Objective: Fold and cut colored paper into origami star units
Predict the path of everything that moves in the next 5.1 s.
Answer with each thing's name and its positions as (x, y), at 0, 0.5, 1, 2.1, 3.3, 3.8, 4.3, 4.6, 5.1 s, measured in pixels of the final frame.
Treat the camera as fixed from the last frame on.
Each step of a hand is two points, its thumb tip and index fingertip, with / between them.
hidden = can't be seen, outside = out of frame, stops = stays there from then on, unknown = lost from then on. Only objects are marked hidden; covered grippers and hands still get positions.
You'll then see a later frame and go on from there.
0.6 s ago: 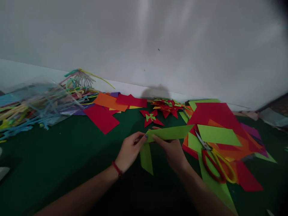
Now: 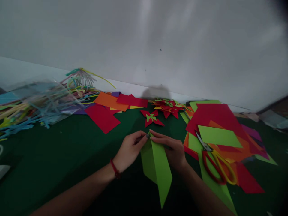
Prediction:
lime green folded paper strip: (157, 163) (157, 166) (155, 165) (155, 157) (154, 163) (149, 158) (149, 160) (149, 158) (148, 156)
left hand: (149, 136)/(152, 140) (150, 136)/(152, 140) (151, 137)/(151, 141) (151, 134)/(147, 143) (155, 146)/(150, 146) (154, 145)/(149, 145) (155, 146)/(150, 145) (156, 149)/(156, 147) (156, 146)/(155, 144)
right hand: (157, 146)/(153, 139) (156, 147)/(152, 143) (156, 148)/(152, 143) (153, 142)/(156, 147) (156, 142)/(161, 150) (155, 138)/(157, 144) (154, 138)/(156, 142) (158, 134)/(158, 139) (156, 135)/(155, 138)

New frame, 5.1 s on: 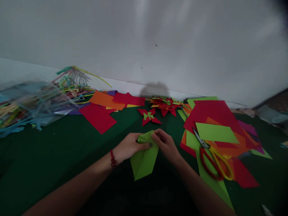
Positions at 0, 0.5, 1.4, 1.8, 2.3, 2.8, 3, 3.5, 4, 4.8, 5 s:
lime green folded paper strip: (145, 155) (144, 153) (144, 157) (145, 159) (148, 148) (152, 136) (149, 131) (151, 131) (152, 148) (145, 156) (145, 156)
left hand: (152, 145)/(152, 143) (152, 143)/(151, 139) (152, 144)/(152, 143) (153, 147)/(151, 148) (152, 148)/(150, 145) (149, 142)/(148, 140) (144, 135)/(139, 138) (143, 134)/(131, 138) (148, 144)/(148, 139) (152, 148)/(153, 147) (152, 149)/(152, 148)
right hand: (153, 134)/(152, 138) (153, 135)/(154, 140) (152, 135)/(155, 143) (152, 135)/(153, 140) (159, 130)/(159, 134) (165, 126)/(165, 130) (164, 127)/(165, 130) (164, 132)/(166, 134) (162, 137)/(166, 140) (154, 142)/(159, 146) (154, 140)/(159, 146)

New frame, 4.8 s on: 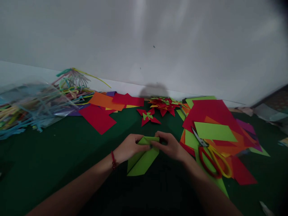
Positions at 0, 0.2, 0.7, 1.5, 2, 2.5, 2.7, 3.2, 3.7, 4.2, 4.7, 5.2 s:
lime green folded paper strip: (144, 155) (144, 156) (146, 157) (148, 155) (149, 154) (150, 155) (149, 158) (152, 135) (149, 144) (149, 144) (149, 140) (151, 134)
left hand: (151, 148)/(152, 146) (152, 148)/(151, 148) (153, 142)/(150, 149) (149, 136)/(145, 146) (150, 139)/(152, 142) (148, 136)/(149, 144) (149, 138)/(143, 146) (150, 141)/(155, 138) (149, 146)/(148, 136) (150, 147)/(147, 146) (149, 143)/(145, 143) (145, 137)/(142, 138)
right hand: (153, 142)/(158, 146) (153, 140)/(158, 146) (153, 139)/(162, 146) (153, 137)/(154, 142) (156, 133)/(159, 140) (156, 133)/(159, 140) (154, 136)/(156, 142) (160, 130)/(158, 130) (157, 133)/(156, 131) (156, 133)/(157, 131) (158, 130)/(159, 130) (162, 127)/(163, 127)

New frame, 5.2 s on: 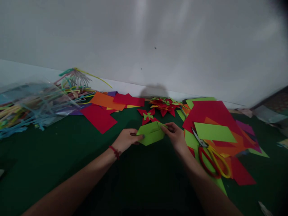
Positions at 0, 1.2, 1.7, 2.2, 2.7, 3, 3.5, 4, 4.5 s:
lime green folded paper strip: (151, 133) (145, 149) (148, 143) (150, 139) (152, 136) (154, 133) (156, 130) stops
left hand: (145, 136)/(143, 138) (150, 145)/(150, 144) (148, 144)/(146, 144) (148, 143)/(145, 144) (148, 143)/(147, 142) (149, 142)/(147, 143) (147, 137)/(145, 140) stops
right hand: (163, 127)/(163, 126) (153, 136)/(154, 135) (156, 132)/(158, 132) (160, 130)/(161, 130) (163, 128)/(164, 128) (166, 125)/(168, 125) stops

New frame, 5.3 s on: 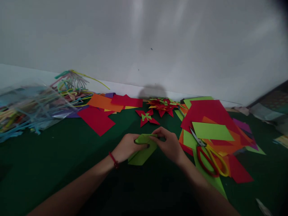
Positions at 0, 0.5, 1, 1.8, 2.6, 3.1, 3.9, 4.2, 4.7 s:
lime green folded paper strip: (144, 149) (152, 137) (155, 134) (151, 149) (147, 127) (148, 128) (151, 139) stops
left hand: (148, 145)/(147, 145) (147, 143)/(139, 148) (142, 133)/(141, 138) (143, 137)/(152, 135) (143, 134)/(142, 135) (146, 135)/(145, 134) (143, 137)/(143, 131) (144, 136)/(144, 133) (143, 133)/(145, 134)
right hand: (152, 136)/(153, 136) (162, 128)/(164, 128) (166, 125)/(167, 125) (156, 132)/(153, 128) (157, 132)/(152, 131) (151, 137)/(150, 131) (159, 133)/(158, 131) (158, 133)/(160, 134) (157, 135)/(158, 133)

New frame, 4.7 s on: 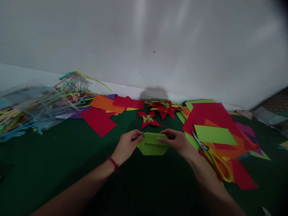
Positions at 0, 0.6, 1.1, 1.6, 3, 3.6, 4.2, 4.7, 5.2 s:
lime green folded paper strip: (153, 143) (147, 142) (146, 142) (153, 140) (150, 156) (150, 156) (151, 157) (150, 154) (154, 161)
left hand: (145, 135)/(147, 136) (142, 131)/(142, 136) (143, 131)/(142, 135) (145, 134)/(146, 133) (146, 135)/(147, 138) (146, 134)/(147, 139) (146, 134)/(147, 140) (145, 134)/(145, 136) (150, 140)/(149, 142)
right hand: (160, 138)/(160, 136) (156, 145)/(146, 139) (154, 149)/(144, 141) (155, 137)/(153, 127) (153, 148)/(146, 148) (153, 148)/(146, 149) (154, 148)/(146, 149) (161, 147)/(149, 137) (157, 152)/(158, 153)

